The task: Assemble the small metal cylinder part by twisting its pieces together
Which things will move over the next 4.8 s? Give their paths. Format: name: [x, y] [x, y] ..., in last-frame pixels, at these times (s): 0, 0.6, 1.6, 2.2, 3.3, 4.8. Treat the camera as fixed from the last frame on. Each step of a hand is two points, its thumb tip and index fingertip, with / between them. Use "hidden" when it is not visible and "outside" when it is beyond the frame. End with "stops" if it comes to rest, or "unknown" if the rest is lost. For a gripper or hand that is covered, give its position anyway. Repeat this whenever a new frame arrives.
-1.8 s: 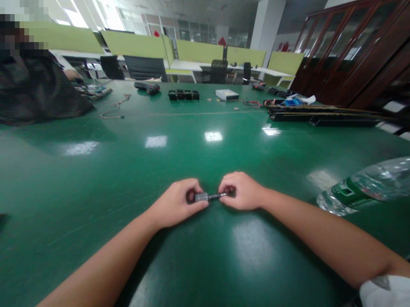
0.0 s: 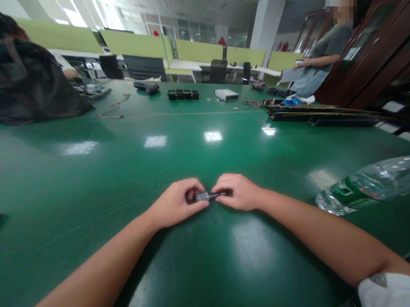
right hand: [219, 199]/[213, 197] [215, 202]/[210, 198] [215, 204]/[213, 199] [217, 202]/[216, 199] [222, 200]/[223, 198] [217, 200]/[213, 196]

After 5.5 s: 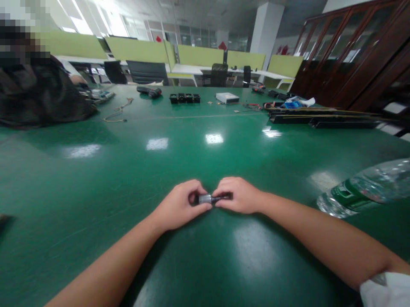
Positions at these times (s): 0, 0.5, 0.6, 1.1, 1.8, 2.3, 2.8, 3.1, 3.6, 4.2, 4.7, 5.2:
right hand: [217, 205]/[213, 201] [218, 204]/[214, 201] [218, 205]/[214, 201] [218, 205]/[216, 201] [218, 204]/[219, 201] [221, 203]/[223, 200] [231, 197]/[232, 196] [231, 198]/[231, 197] [220, 202]/[215, 200] [217, 205]/[213, 202] stops

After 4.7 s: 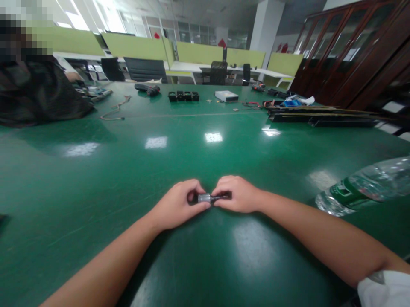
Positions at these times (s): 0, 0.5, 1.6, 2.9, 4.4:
right hand: [215, 205]/[213, 200] [216, 205]/[214, 201] [220, 203]/[220, 200] [232, 189]/[230, 189] [216, 203]/[212, 199]

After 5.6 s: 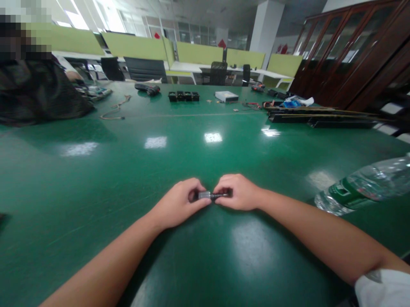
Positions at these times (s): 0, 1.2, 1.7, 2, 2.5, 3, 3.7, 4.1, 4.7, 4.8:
right hand: [218, 202]/[216, 198] [222, 197]/[221, 195] [229, 190]/[229, 189] [225, 195]/[225, 194] [217, 199]/[212, 196] [217, 201]/[211, 197] [217, 200]/[215, 197] stops

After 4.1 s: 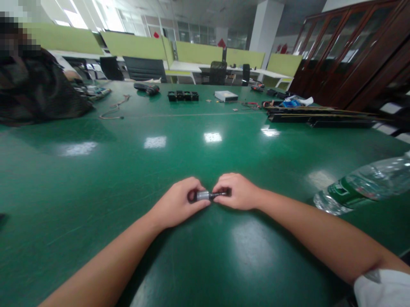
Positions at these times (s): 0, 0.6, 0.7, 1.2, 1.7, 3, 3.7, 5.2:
right hand: [216, 200]/[214, 197] [217, 199]/[216, 196] [218, 199]/[217, 196] [221, 198]/[220, 196] [224, 196]/[224, 194] [214, 200]/[212, 196] stops

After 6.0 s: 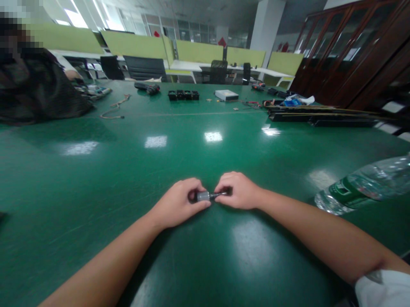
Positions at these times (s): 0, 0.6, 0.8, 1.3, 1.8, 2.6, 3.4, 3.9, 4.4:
right hand: [217, 200]/[217, 197] [221, 198]/[223, 196] [225, 197]/[226, 194] [228, 196]/[229, 193] [219, 198]/[218, 192] [216, 202]/[212, 197] [216, 200]/[214, 197] stops

